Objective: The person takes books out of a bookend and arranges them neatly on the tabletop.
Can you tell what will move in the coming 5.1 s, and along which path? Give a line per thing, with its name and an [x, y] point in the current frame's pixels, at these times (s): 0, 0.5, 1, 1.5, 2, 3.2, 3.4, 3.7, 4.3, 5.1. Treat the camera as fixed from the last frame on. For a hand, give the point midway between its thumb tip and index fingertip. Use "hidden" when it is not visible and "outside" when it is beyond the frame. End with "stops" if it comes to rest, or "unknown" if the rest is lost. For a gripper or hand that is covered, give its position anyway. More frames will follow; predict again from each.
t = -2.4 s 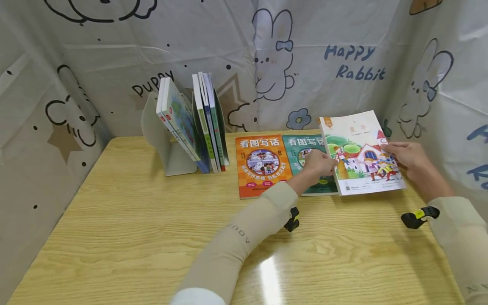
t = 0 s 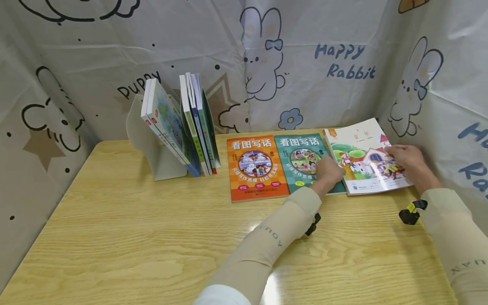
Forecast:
blue book with bird cover: [160, 132] [160, 132] [160, 132] [160, 132] [160, 132] [162, 132] [162, 132] [160, 132] [154, 127] [137, 115]
left hand: [331, 172] [330, 171] [330, 172] [334, 159] [292, 129] [162, 130] [161, 129] [160, 129] [144, 124] [116, 121]
right hand: [380, 147] [376, 149] [375, 153] [373, 160] unknown

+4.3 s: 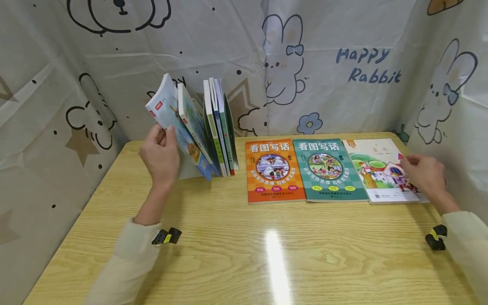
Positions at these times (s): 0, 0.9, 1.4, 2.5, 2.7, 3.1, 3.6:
blue book with bird cover: [178, 128] [166, 117] [195, 121] [292, 156] [297, 156] [309, 156] [323, 155]
left hand: [170, 125] [148, 121] [162, 131] [252, 151] [260, 149] [267, 149] [284, 162]
right hand: [395, 159] [372, 149] [368, 150] [311, 152] [317, 153] [329, 155] [342, 156]

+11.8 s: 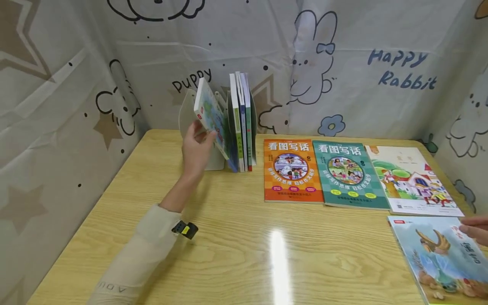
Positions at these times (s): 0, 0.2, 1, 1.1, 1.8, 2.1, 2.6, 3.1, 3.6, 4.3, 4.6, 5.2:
book with tree and two figures cover: [213, 123] [213, 123] [213, 124] [211, 124] [210, 113] [209, 109] [217, 101] [230, 98] [289, 138] [340, 174] [344, 185] [354, 206]
left hand: [204, 126] [208, 126] [210, 129] [209, 128] [201, 121] [200, 120] [204, 120] [206, 126] [252, 151] [296, 175] [302, 178] [310, 194]

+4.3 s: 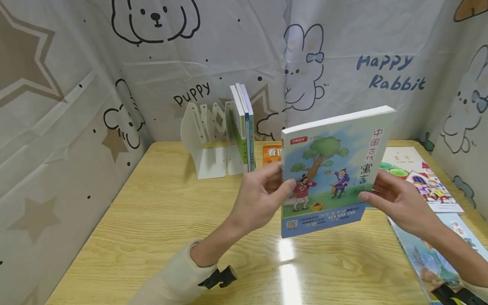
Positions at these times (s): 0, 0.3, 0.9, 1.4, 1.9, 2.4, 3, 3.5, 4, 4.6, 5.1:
book with tree and two figures cover: [332, 172] [338, 183] [350, 204] [357, 223] [365, 238] [370, 247] [372, 252] [372, 252] [373, 253] [374, 257] [374, 262]
left hand: [288, 174] [296, 178] [306, 194] [309, 209] [321, 217] [326, 226] [327, 232] [327, 234] [327, 236] [327, 240] [325, 243]
right hand: [352, 180] [357, 185] [371, 211] [377, 227] [376, 235] [383, 247] [384, 253] [397, 251] unknown

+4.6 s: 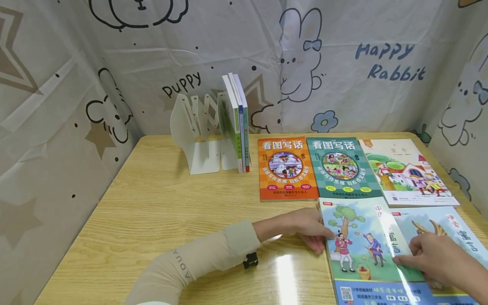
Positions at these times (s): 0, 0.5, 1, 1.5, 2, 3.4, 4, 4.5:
green and white JINGDIAN book: [234, 124] [234, 124] [234, 124] [234, 124] [234, 124] [228, 127] stops
left hand: [323, 237] [321, 240] [320, 240] [314, 232] [260, 151] [231, 139] [225, 140] [221, 139]

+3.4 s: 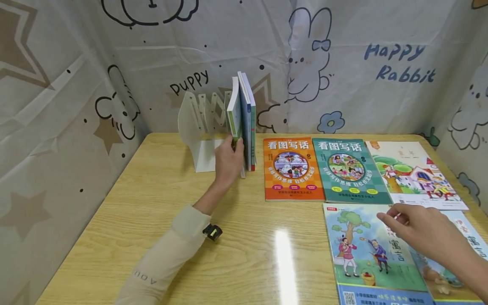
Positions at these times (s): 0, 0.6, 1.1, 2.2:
green and white JINGDIAN book: [236, 125] [234, 131] [235, 127] [331, 175]
left hand: [237, 138] [232, 138] [229, 138] [288, 175]
right hand: [372, 216] [372, 210] [363, 194] [354, 182]

